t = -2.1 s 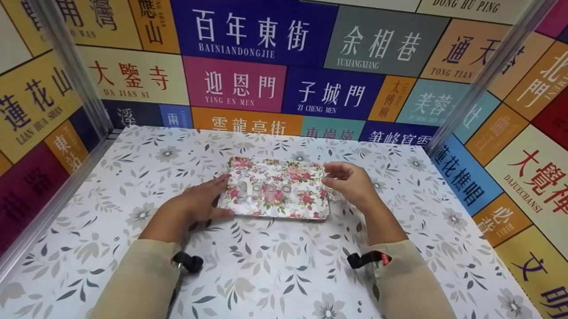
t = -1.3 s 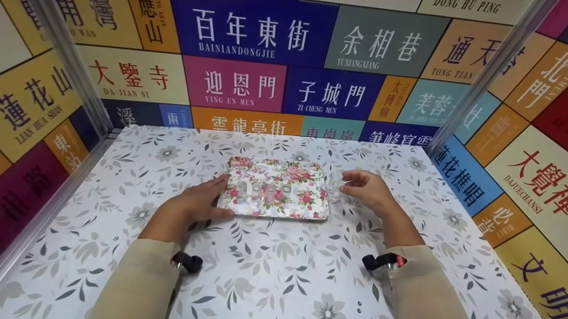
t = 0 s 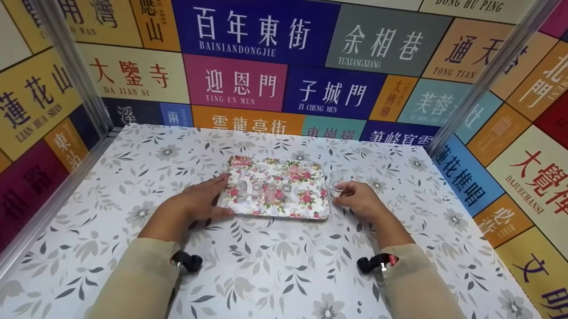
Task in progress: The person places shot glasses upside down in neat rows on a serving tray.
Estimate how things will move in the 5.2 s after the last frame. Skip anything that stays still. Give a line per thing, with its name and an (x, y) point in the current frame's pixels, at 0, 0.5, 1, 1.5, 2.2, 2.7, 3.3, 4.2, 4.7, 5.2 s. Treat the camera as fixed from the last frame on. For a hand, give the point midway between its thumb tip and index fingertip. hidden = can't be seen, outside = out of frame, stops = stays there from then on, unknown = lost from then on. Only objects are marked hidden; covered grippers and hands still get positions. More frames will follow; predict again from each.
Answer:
clear shot glass: (337, 190) (337, 186) (343, 177) (340, 167) (315, 160) (303, 163) (303, 175) (300, 190) stops
right hand: (339, 190) (341, 188) (345, 177) (344, 168) (327, 157) (314, 153) (307, 169) (302, 186) (309, 175) (325, 166)

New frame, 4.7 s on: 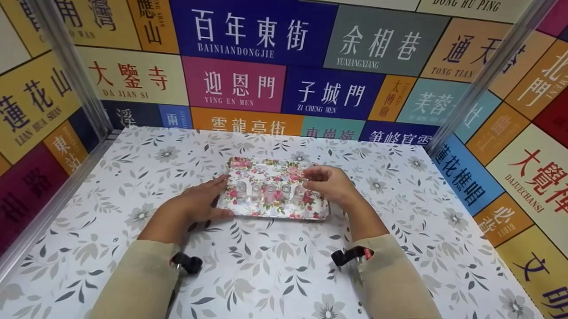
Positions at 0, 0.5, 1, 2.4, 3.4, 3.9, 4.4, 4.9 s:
clear shot glass: (332, 190) (332, 190) (332, 190) (332, 190) (335, 179) (335, 168) (328, 164) (323, 164)
right hand: (309, 175) (324, 166) (334, 161) (341, 170) (338, 174) (337, 164) (331, 162) (327, 160)

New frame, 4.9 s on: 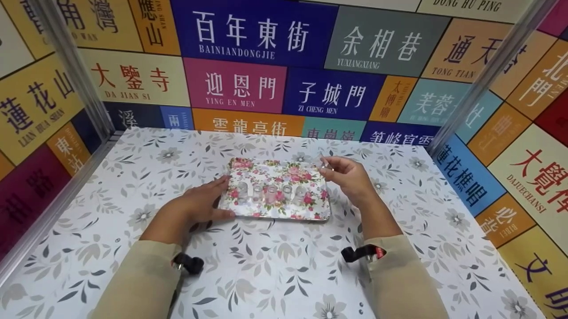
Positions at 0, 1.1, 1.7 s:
clear shot glass: (324, 165) (320, 180) (316, 191)
right hand: (328, 161) (322, 177) (316, 186)

